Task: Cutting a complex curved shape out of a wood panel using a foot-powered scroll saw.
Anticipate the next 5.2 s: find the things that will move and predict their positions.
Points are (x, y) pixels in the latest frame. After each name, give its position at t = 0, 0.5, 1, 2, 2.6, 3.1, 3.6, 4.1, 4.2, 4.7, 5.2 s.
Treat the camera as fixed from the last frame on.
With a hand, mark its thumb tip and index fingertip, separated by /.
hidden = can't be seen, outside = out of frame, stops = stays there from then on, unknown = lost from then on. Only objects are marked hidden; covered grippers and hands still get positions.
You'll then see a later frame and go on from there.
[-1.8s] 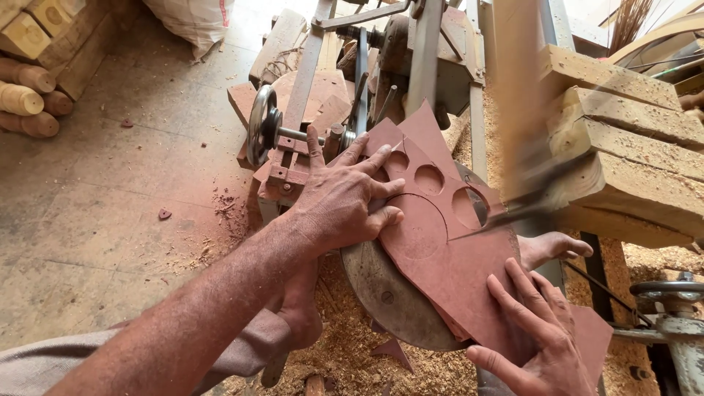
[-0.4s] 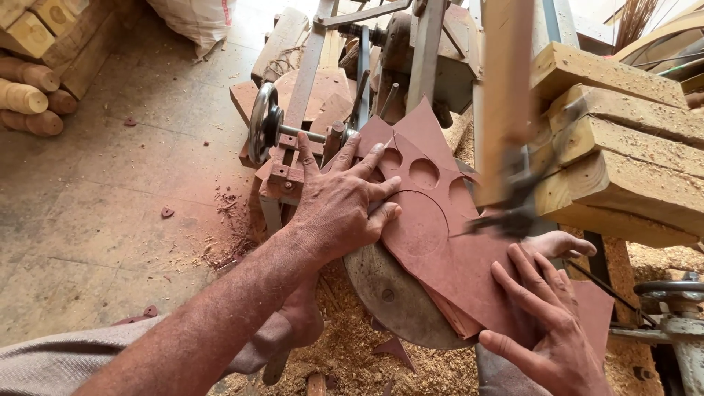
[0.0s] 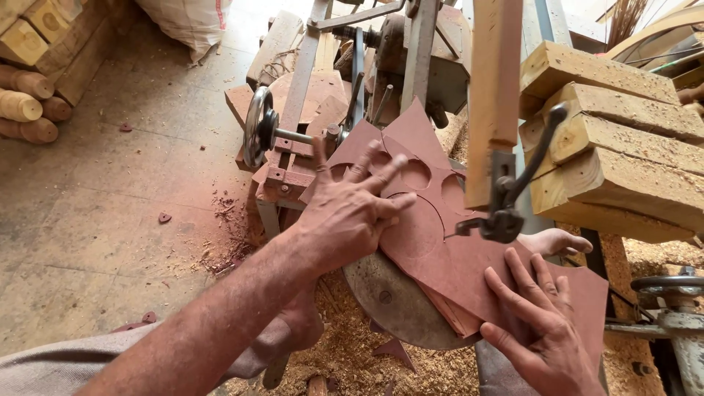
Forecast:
reddish-brown wood panel with round cutouts: (453, 233) (454, 234) (458, 232) (459, 225) (458, 223) (459, 226) (458, 226) (456, 222) (456, 222) (452, 219) (452, 216)
left hand: (394, 213)/(403, 201) (395, 267)/(412, 206) (394, 266)/(413, 206) (400, 264)/(411, 206) (403, 260)/(412, 205) (408, 271)/(410, 208) stops
right hand: (482, 331)/(490, 274) (470, 313)/(485, 277) (459, 306)/(477, 276) (472, 301)/(474, 272) (474, 299)/(472, 278) (469, 300)/(475, 278) (464, 294)/(472, 276) (462, 289)/(470, 270) (463, 289)/(468, 270) (458, 285)/(469, 264) (458, 278)/(467, 259)

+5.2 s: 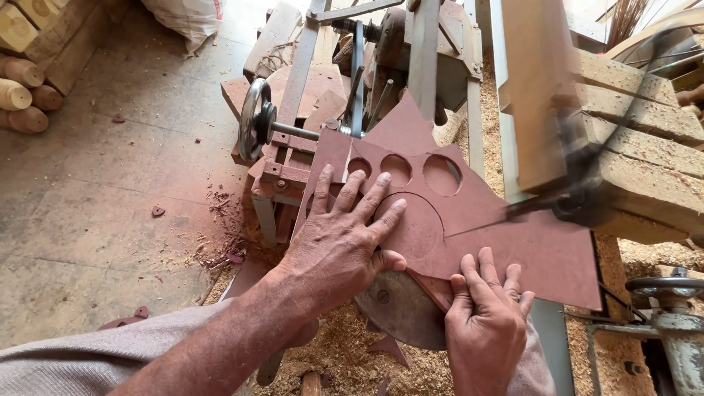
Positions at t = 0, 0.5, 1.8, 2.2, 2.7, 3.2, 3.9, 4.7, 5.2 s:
reddish-brown wood panel with round cutouts: (448, 215) (446, 213) (442, 208) (440, 207) (440, 205) (436, 205) (439, 199) (430, 205) (427, 200)
left hand: (406, 265)/(400, 201) (408, 264)/(398, 199) (394, 265)/(399, 203) (396, 265)/(397, 204) (401, 263)/(401, 204) (402, 263)/(402, 211) (383, 276)/(407, 206) (379, 266)/(404, 202) (382, 266)/(404, 199)
right hand: (453, 277)/(462, 257) (452, 273)/(463, 253) (459, 270)/(463, 245) (461, 267)/(465, 244) (460, 260)/(466, 239) (465, 264)/(472, 242) (449, 255)/(466, 229) (443, 259)/(457, 236) (442, 256)/(453, 240)

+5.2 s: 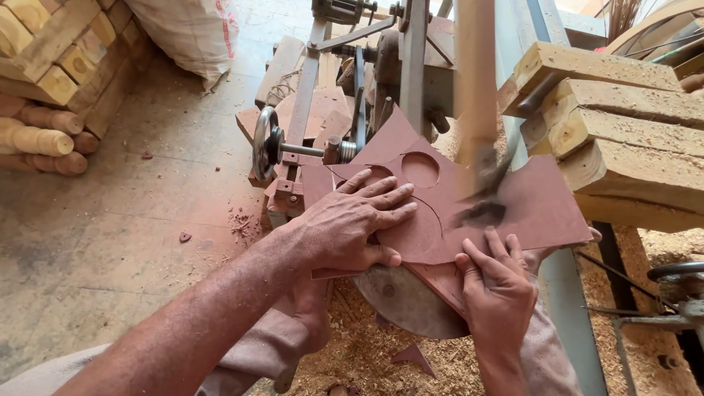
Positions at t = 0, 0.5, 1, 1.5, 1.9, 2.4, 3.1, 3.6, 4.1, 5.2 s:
reddish-brown wood panel with round cutouts: (437, 204) (436, 203) (435, 201) (433, 201) (432, 200) (432, 198) (429, 195) (427, 194) stops
left hand: (398, 270)/(414, 205) (398, 268)/(411, 206) (400, 266)/(409, 203) (404, 268)/(408, 202) (407, 269)/(407, 204) (409, 268)/(405, 202) (407, 264)/(402, 198) (408, 260)/(400, 199) (413, 264)/(399, 200) (415, 260)/(397, 198)
right hand: (458, 257)/(467, 240) (455, 257)/(465, 240) (454, 253)/(464, 238) (457, 252)/(466, 234) (457, 252)/(467, 236) (461, 246)/(468, 230) (457, 243)/(466, 227) (458, 238)/(467, 225) stops

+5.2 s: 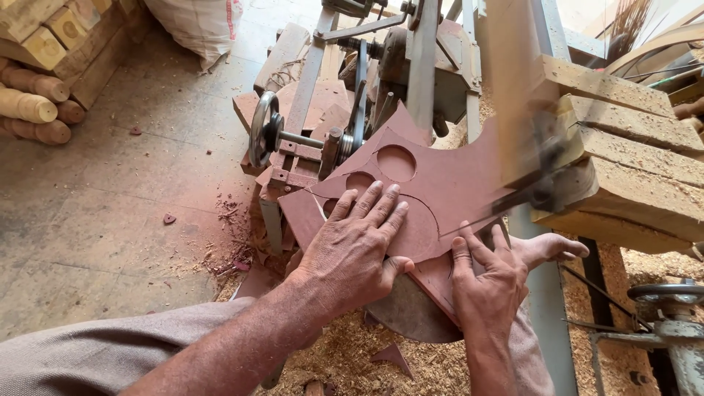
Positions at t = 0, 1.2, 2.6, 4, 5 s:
reddish-brown wood panel with round cutouts: (425, 195) (419, 191) (415, 192) (409, 186) (406, 184)
right hand: (454, 243)/(465, 231) (455, 233)/(464, 219) (452, 228)/(458, 222) (445, 219)/(452, 213) (443, 219)/(451, 204)

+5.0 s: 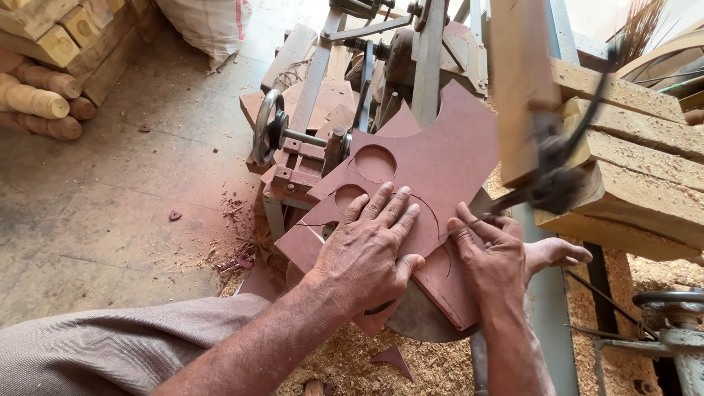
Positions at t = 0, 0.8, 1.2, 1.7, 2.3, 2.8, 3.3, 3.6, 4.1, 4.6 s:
right hand: (452, 223)/(460, 209) (452, 218)/(460, 204) (451, 216)/(456, 200) (448, 221)/(454, 202) (449, 217)/(454, 198) (451, 221)/(454, 198) stops

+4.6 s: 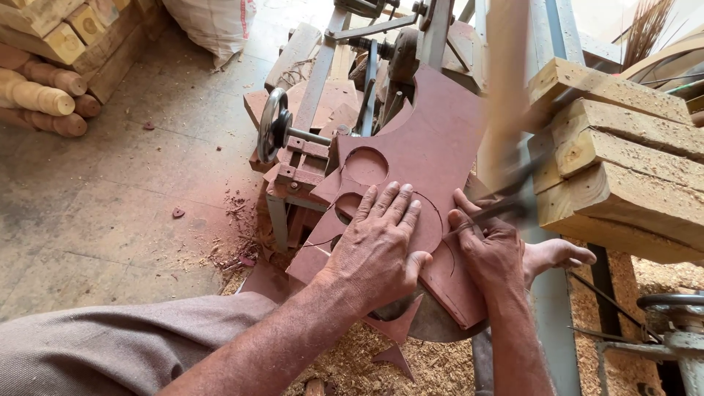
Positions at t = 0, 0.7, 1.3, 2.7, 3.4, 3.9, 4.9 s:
left hand: (424, 255)/(410, 197) (424, 252)/(409, 195) (426, 253)/(411, 196) (428, 253)/(412, 196) (428, 251)/(412, 195) (430, 249)/(410, 190) (395, 218)/(392, 218)

